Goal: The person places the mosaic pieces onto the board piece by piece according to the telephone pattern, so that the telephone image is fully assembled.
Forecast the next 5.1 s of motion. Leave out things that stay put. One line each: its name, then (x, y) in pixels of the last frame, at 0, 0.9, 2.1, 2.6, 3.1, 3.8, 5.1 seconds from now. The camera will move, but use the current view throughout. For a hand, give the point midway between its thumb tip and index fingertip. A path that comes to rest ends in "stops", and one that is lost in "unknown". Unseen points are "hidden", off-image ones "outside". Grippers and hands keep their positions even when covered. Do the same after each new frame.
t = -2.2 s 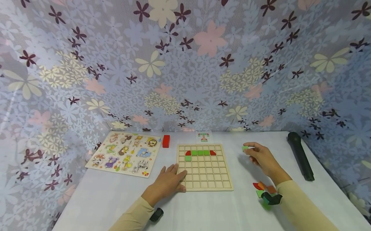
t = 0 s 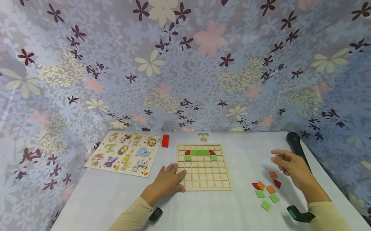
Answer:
orange square tile: (273, 175) (273, 174) (269, 162) (241, 149) (211, 150) (200, 157) (200, 158)
right hand: (272, 154) (275, 172) (267, 160) (242, 149) (214, 150) (204, 157) (260, 154)

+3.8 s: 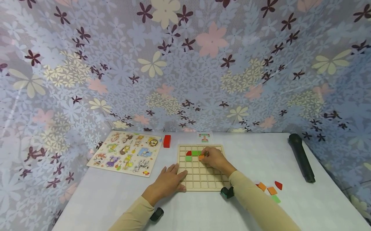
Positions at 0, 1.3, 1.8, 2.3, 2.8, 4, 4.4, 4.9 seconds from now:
orange square tile: (262, 187) (262, 187) (262, 187) (262, 187) (263, 187) (271, 159) (243, 145) (212, 150)
right hand: (205, 158) (261, 154) (277, 187) (274, 186) (262, 186) (274, 156) (247, 144) (217, 150)

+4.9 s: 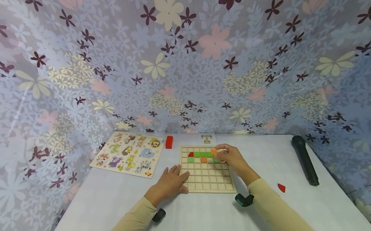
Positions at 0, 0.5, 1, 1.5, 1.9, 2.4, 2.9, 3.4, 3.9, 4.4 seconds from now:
orange square tile: (214, 151) (205, 165) stops
orange square tile: (275, 194) (275, 194) (275, 194) (275, 194) (275, 194) (274, 194) (272, 195) (273, 198) (279, 193) (283, 176)
right hand: (219, 151) (210, 164) (220, 157) (288, 164) (280, 189) (272, 188) (269, 192) (273, 196) (276, 189) (279, 172)

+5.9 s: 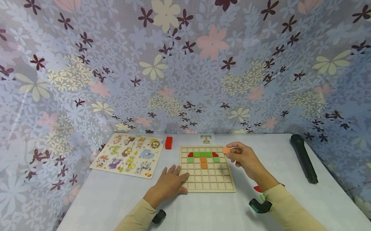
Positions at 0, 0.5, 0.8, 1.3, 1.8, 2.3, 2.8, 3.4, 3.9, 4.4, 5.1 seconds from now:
orange square tile: (227, 151) (210, 161) (206, 167) (205, 171) stops
red quarter-circle tile: (282, 185) (282, 185) (282, 185) (282, 185) (282, 185) (282, 185) (280, 185) (279, 185) (279, 168) (253, 152) (215, 153)
right hand: (230, 150) (216, 159) (212, 165) (210, 171) (239, 156) (290, 171) (283, 182) (280, 185) (276, 166) (255, 150) (219, 152)

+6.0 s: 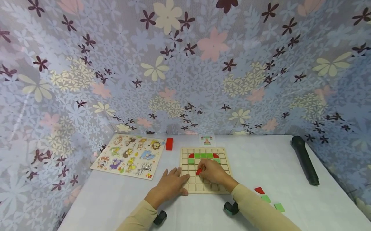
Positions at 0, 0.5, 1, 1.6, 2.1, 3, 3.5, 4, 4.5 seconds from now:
red quarter-circle tile: (259, 191) (259, 191) (259, 191) (258, 190) (257, 189) (253, 160) (237, 160) (215, 169) (212, 173)
right hand: (204, 172) (203, 173) (233, 171) (260, 181) (258, 187) (254, 161) (237, 159) (216, 169) (216, 174)

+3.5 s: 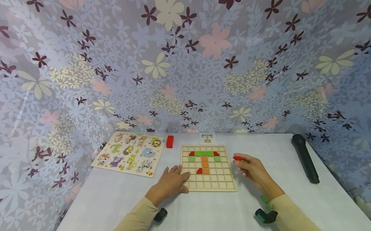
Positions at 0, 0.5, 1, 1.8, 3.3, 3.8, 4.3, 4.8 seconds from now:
red quarter-circle tile: (238, 158) (216, 167) (213, 171) (212, 172) (212, 172) (212, 172) (212, 172) hidden
green square tile: (280, 205) (280, 205) (280, 205) (280, 205) (282, 205) (285, 194) (249, 167) (202, 173)
right hand: (237, 157) (217, 167) (216, 172) (272, 174) (282, 205) (284, 190) (252, 165) (206, 172)

